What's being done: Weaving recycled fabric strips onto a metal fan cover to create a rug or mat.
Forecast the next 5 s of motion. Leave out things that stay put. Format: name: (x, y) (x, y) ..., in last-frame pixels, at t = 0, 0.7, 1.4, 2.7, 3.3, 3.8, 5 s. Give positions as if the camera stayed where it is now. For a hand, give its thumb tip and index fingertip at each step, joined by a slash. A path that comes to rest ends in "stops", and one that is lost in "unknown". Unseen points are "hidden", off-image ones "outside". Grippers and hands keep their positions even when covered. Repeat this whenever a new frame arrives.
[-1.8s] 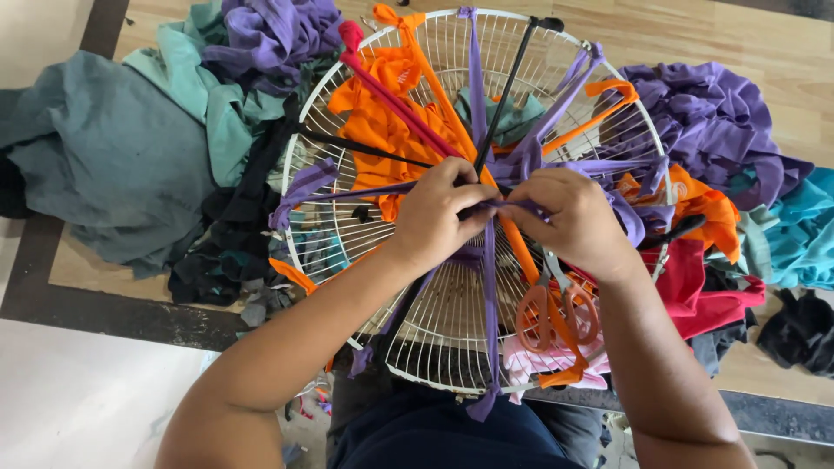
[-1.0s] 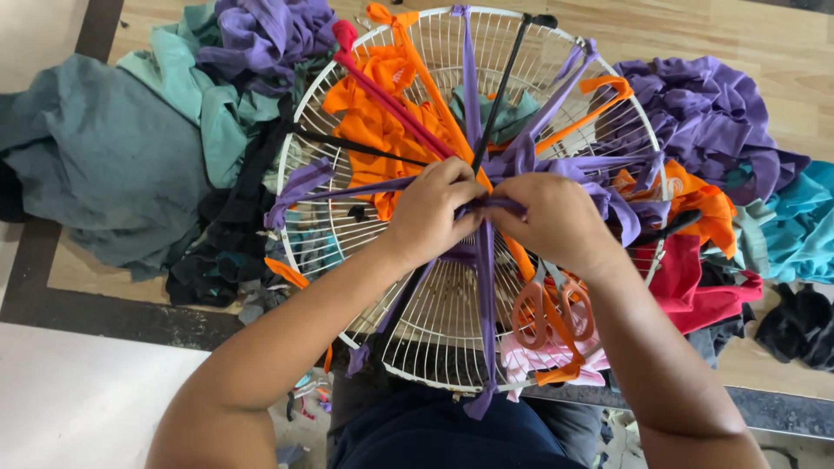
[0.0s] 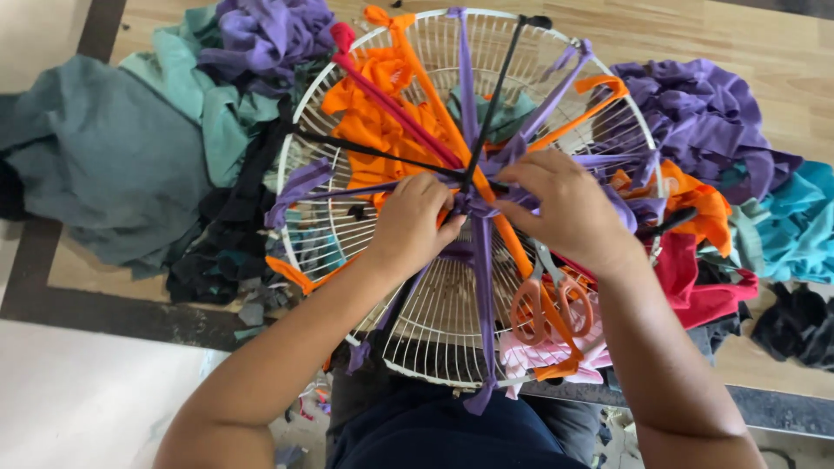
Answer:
purple fabric strip bundle: (573, 193) (577, 195) (576, 190) (585, 194) (566, 203) (551, 186) (479, 271)
orange-handled scissors: (549, 292) (549, 292) (549, 292) (549, 292) (549, 292) (549, 292) (556, 263)
left hand: (461, 222)/(444, 206) (466, 214)/(452, 191) (481, 215)/(461, 192) (468, 219)/(452, 219) (466, 232)/(453, 219) (550, 245)/(547, 125) (458, 281)/(480, 252)
right hand: (501, 210)/(507, 179) (489, 200)/(487, 188) (499, 221)/(496, 206) (515, 205)/(512, 188) (575, 245)/(561, 212) (581, 208)/(569, 169) (536, 242)/(564, 240)

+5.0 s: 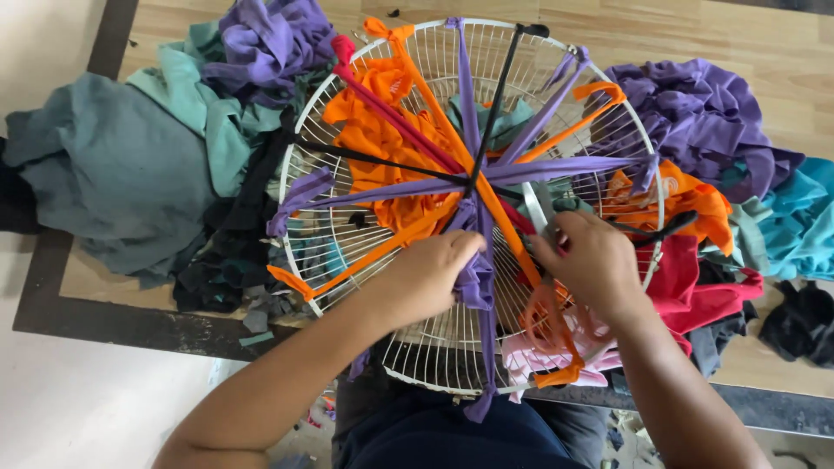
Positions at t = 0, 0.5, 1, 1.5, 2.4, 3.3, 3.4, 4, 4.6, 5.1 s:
purple fabric strip bundle: (474, 271) (466, 276) (467, 269) (468, 264) (552, 209) (500, 233) (497, 233) (508, 231) (501, 223) (540, 201)
orange-handled scissors: (553, 261) (654, 223) (673, 201) (700, 225) stops
left hand: (454, 281)/(475, 252) (460, 294)/(464, 265) (455, 278)/(474, 252) (471, 269)/(469, 227) (442, 202)/(443, 191) (459, 200)/(457, 185) (459, 202)/(460, 181) (460, 202)/(455, 198) (459, 208)/(459, 193) (461, 224)/(467, 197)
right hand: (532, 240)/(560, 237) (645, 224)/(641, 210) (650, 202)/(662, 158) (490, 296)/(466, 234) (559, 203)/(556, 176) (485, 253)/(489, 227) (486, 254)/(492, 224) (508, 228)/(494, 205) (490, 234)/(486, 207) (539, 198)/(540, 188)

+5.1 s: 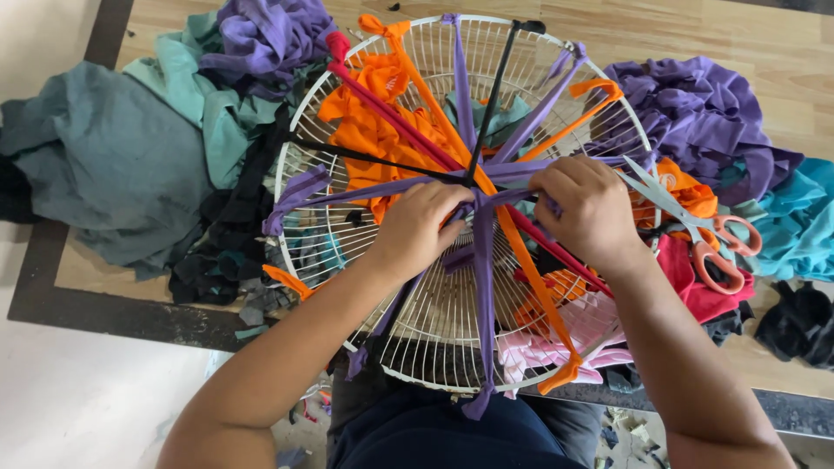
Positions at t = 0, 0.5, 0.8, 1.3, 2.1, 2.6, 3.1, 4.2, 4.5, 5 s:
purple fabric strip bundle: (541, 202) (567, 213) (578, 280) (547, 280) (601, 184) (545, 205) (574, 182) (520, 174) stops
left hand: (462, 224)/(468, 196) (558, 269)/(593, 182) (560, 274)/(578, 237) (524, 271)/(526, 261) (487, 213)/(494, 194) (479, 239)/(496, 211) (503, 216)/(492, 210) (492, 206)/(494, 197) (494, 215)/(485, 215) (482, 208)/(473, 211)
right hand: (539, 199)/(541, 188) (570, 179)/(564, 159) (622, 210)/(582, 202) (562, 280)/(527, 242) (602, 179)/(598, 156) (550, 234)/(519, 212) (580, 198)/(582, 188) (524, 168)/(535, 166) (521, 167)/(520, 158) (520, 200)/(518, 187)

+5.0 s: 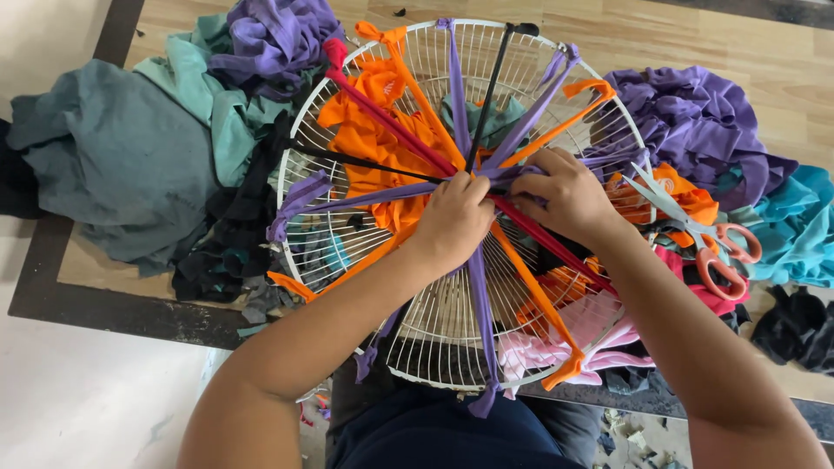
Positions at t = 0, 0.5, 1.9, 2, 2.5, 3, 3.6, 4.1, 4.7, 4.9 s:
purple fabric strip bundle: (521, 182) (494, 172) (559, 159) (564, 149) (545, 104) (528, 84) (602, 99) (560, 108) (533, 129) (534, 131)
left hand: (482, 215)/(473, 218) (475, 181)/(481, 163) (551, 164)/(550, 134) (554, 162)/(541, 140) (533, 119)/(535, 93) (520, 98)/(517, 46) (543, 109)/(555, 88) (515, 126)/(516, 127) (525, 150)/(538, 115) (521, 145)/(543, 114)
right hand: (519, 208)/(517, 196) (499, 162)/(500, 151) (577, 172)/(579, 138) (572, 155)/(578, 130) (562, 167)/(552, 175) (550, 146)/(556, 128) (595, 105)/(616, 90) (556, 115)/(575, 98) (521, 141)/(517, 135) (545, 137)/(526, 112)

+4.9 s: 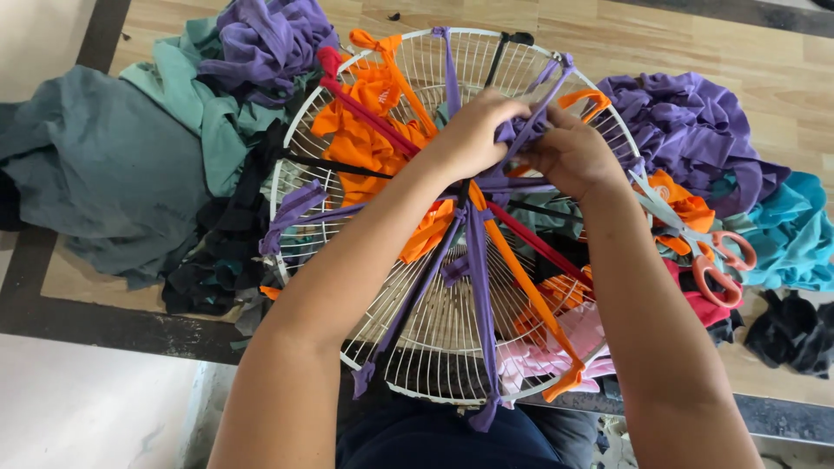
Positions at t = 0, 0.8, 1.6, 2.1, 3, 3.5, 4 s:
purple fabric strip bundle: (521, 133) (495, 89) (503, 99) (466, 116) (433, 151) (398, 124) (438, 142)
left hand: (509, 147)/(530, 116) (499, 111)/(478, 75) (456, 107)/(466, 107) (462, 141)/(479, 99) (427, 162)/(415, 156) (423, 135)/(407, 120) (423, 134)/(436, 131)
right hand: (533, 139)/(513, 113) (480, 145)/(484, 88) (484, 126)/(483, 108) (465, 149)/(481, 128) (489, 167)/(495, 162) (485, 156)/(483, 159) (456, 183)/(456, 168)

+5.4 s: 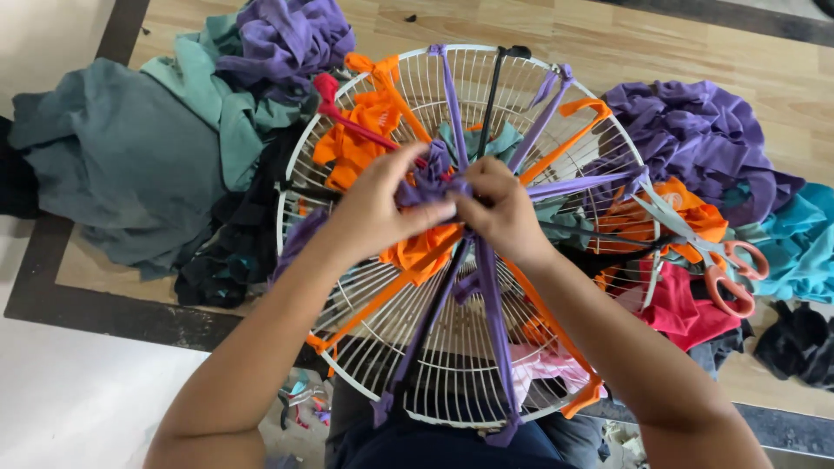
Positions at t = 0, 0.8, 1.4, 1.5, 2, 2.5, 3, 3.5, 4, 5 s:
purple fabric strip bundle: (430, 180) (444, 173) (396, 270) (398, 268) (410, 278) (412, 279) (415, 277) (409, 284) (414, 276) (423, 263)
white wire fan cover with fabric spokes: (468, 232) (465, 241) (466, 241) (464, 240) (465, 242) (459, 247) stops
left hand: (444, 205)/(420, 147) (434, 168)/(440, 148) (418, 230)/(404, 229) (413, 227)/(413, 221) (420, 261)/(422, 257) (429, 229)/(418, 225) (432, 245)/(426, 225) (432, 252)/(430, 236) (452, 231)/(441, 216) (453, 205)/(444, 194)
right hand: (459, 194)/(457, 193) (393, 271)/(378, 216) (473, 281)/(453, 252) (474, 283)/(448, 260) (479, 271)/(458, 253) (469, 206)/(471, 198) (475, 199)/(478, 203) (487, 206)/(476, 196) (502, 198)/(502, 191) (500, 204)/(500, 196)

